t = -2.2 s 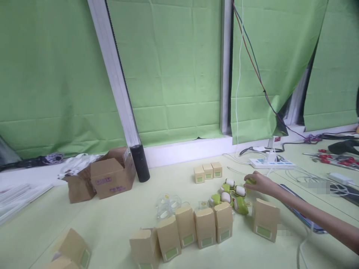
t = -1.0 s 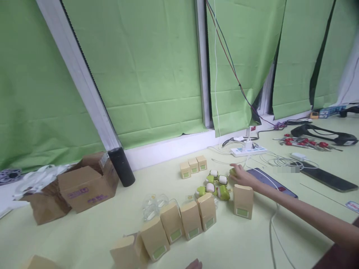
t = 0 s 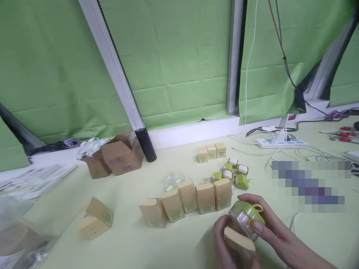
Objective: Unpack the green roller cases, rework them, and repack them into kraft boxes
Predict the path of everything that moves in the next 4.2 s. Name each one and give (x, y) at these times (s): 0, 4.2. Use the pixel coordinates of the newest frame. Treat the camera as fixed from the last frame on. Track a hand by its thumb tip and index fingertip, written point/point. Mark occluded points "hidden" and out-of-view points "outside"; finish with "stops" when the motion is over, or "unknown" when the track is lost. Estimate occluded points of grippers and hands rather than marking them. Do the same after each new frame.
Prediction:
kraft box with green label: (240, 247) (236, 149)
left hand: (245, 253)/(222, 217) (186, 179)/(184, 163)
right hand: (249, 217)/(240, 201) (244, 173)/(236, 159)

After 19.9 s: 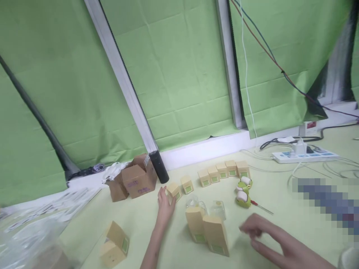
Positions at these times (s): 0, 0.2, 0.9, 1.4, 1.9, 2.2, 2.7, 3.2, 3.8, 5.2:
kraft box with green label: (216, 235) (216, 235) (219, 244) (218, 250) (219, 249) (220, 250) (219, 250) (220, 251) (226, 255) (231, 262)
green roller case: (243, 199) (243, 199) (243, 199) (242, 196) (250, 212) (249, 222) (248, 243) (250, 245) (254, 250) hidden
clear plastic cover: (219, 209) (219, 209) (247, 233) (251, 250) (251, 250) (251, 250) (251, 250) (251, 255) (255, 261) hidden
left hand: (174, 191)/(170, 186) (177, 211)/(173, 204) (223, 253)/(207, 239) (222, 257)/(204, 245) (223, 260)/(206, 246) (224, 263)/(206, 247) (225, 264)/(207, 247) (224, 264)/(207, 247) outside/(212, 245) outside/(220, 249)
right hand: (252, 239)/(241, 232) (237, 215)/(223, 198) (258, 244)/(256, 231) (246, 205)/(238, 195) (247, 218)/(240, 207) (249, 236)/(241, 216) (259, 259)/(237, 238) (259, 260)/(237, 238) outside/(237, 231) (233, 263)/(219, 235)

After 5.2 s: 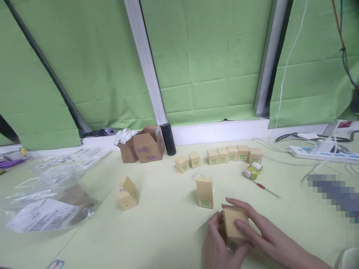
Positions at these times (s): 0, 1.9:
kraft box with green label: (236, 225) (185, 160)
right hand: (239, 226)/(226, 204) (252, 229)/(237, 209)

